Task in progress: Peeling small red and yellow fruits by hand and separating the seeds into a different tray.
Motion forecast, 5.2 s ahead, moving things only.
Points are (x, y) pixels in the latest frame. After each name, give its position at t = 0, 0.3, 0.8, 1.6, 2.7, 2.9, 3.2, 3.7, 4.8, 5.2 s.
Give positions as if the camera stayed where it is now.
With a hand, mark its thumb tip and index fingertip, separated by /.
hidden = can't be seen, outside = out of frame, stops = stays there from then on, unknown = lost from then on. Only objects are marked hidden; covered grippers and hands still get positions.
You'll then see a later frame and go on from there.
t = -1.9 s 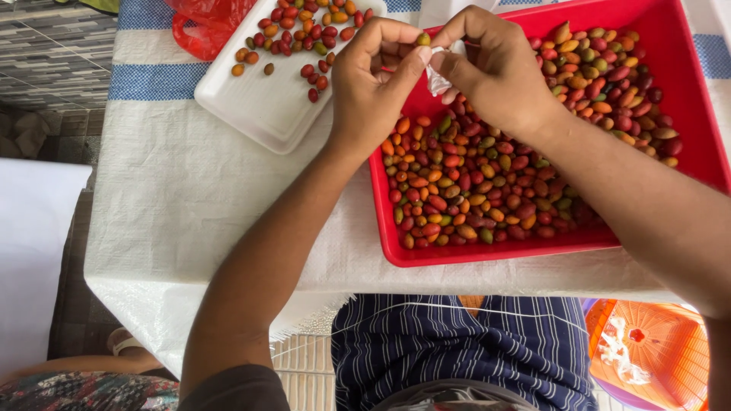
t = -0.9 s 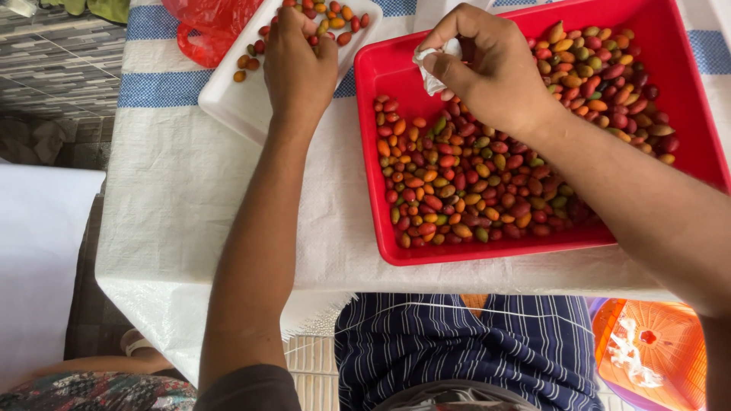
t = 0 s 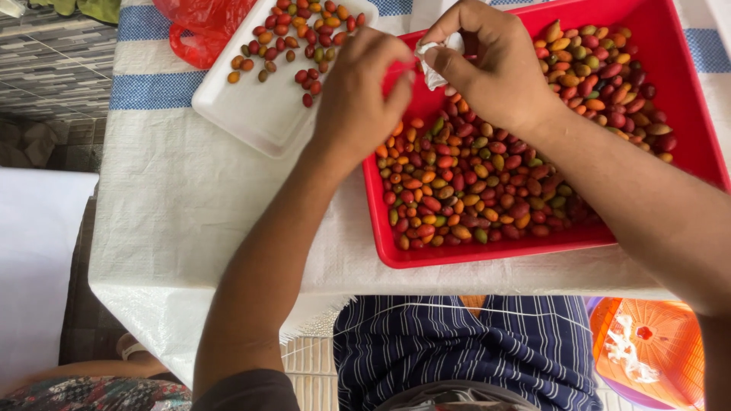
crumpled white tissue: (436, 60) (441, 55) (441, 54) (448, 40) (441, 46) (442, 45) (437, 56) (437, 50) (440, 57) (439, 57)
left hand: (404, 70)/(399, 66) (448, 129)/(435, 103) (448, 149)/(448, 123) (436, 89)/(440, 78) (429, 79)/(429, 66) (431, 77)/(427, 65) (412, 61)/(409, 40) (418, 66)/(408, 52) (407, 53)/(406, 40) (407, 50)/(406, 39)

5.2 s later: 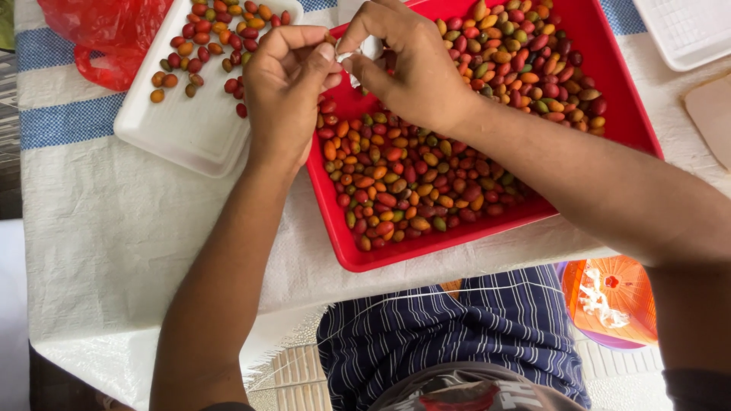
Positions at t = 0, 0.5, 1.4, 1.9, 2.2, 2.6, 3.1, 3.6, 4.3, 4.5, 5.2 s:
left hand: (331, 47)/(328, 34) (334, 51)/(330, 37) (330, 49)/(325, 37) (336, 53)/(331, 44) (344, 59)/(341, 50) (343, 59)/(340, 53) (333, 55)/(333, 44) (331, 52)/(323, 38) (344, 60)/(335, 50) (338, 57)/(332, 45) (351, 68)/(343, 60)
right hand: (354, 55)/(343, 54) (353, 52)/(342, 52) (352, 54)/(343, 51) (351, 45)/(345, 48) (349, 40)/(349, 47) (352, 44)/(349, 47) (354, 53)/(344, 50) (348, 56)/(342, 55) (354, 48)/(347, 48) stops

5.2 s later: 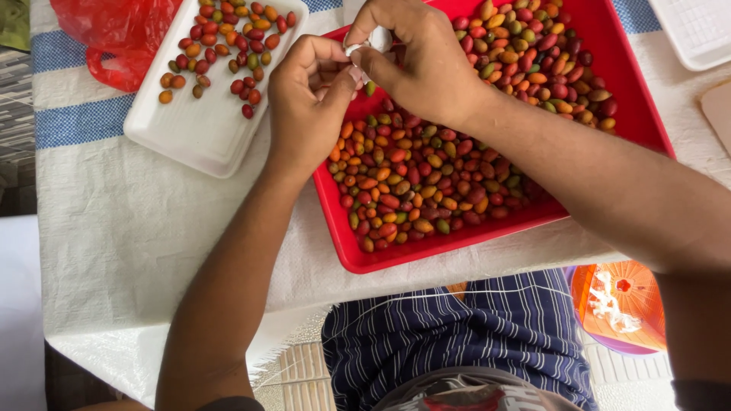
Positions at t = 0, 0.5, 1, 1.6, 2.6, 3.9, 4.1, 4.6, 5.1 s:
left hand: (357, 69)/(348, 62) (350, 66)/(343, 57) (338, 54)/(333, 43) (337, 53)/(332, 43) (339, 57)/(335, 42) (354, 65)/(343, 54) (347, 59)/(337, 48) stops

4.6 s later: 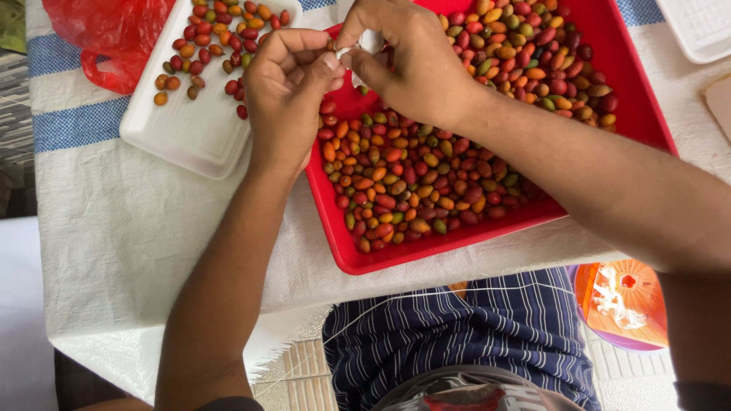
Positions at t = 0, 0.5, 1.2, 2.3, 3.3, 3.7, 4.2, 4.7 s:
left hand: (335, 57)/(326, 41) (336, 57)/(329, 44) (340, 61)/(334, 47) (348, 61)/(332, 52) (353, 73)/(333, 43) (341, 64)/(320, 35) stops

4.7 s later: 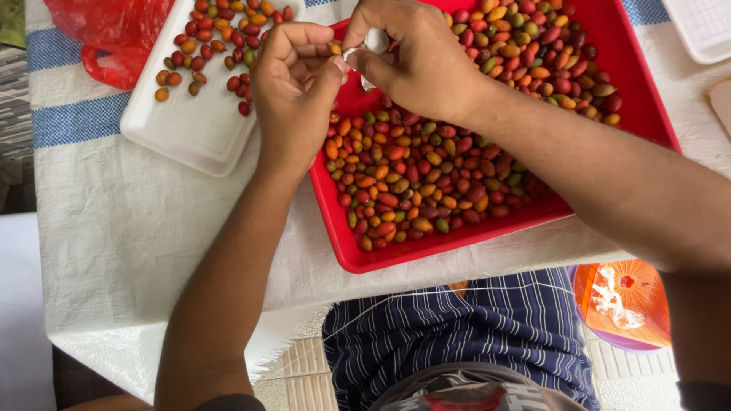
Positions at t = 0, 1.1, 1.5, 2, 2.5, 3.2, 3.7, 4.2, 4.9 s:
left hand: (342, 60)/(328, 38) (349, 62)/(336, 46) (348, 61)/(336, 45) (348, 62)/(336, 46) (349, 62)/(337, 48) (350, 62)/(338, 49) (351, 63)/(339, 50) (353, 63)/(342, 52) (351, 64)/(344, 44)

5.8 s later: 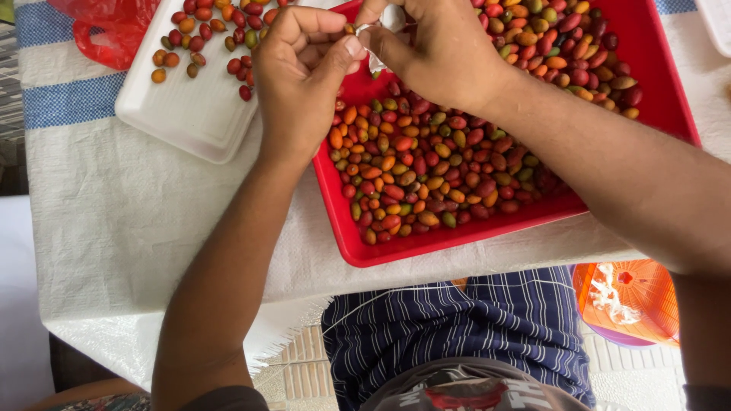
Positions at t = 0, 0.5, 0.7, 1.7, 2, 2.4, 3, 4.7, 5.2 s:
right hand: (368, 31)/(360, 39) (368, 31)/(362, 41) (366, 27)/(362, 37) (370, 27)/(364, 34) (367, 30)/(361, 34) (370, 32)/(364, 32) (367, 27)/(364, 37) (374, 15)/(384, 24) unknown

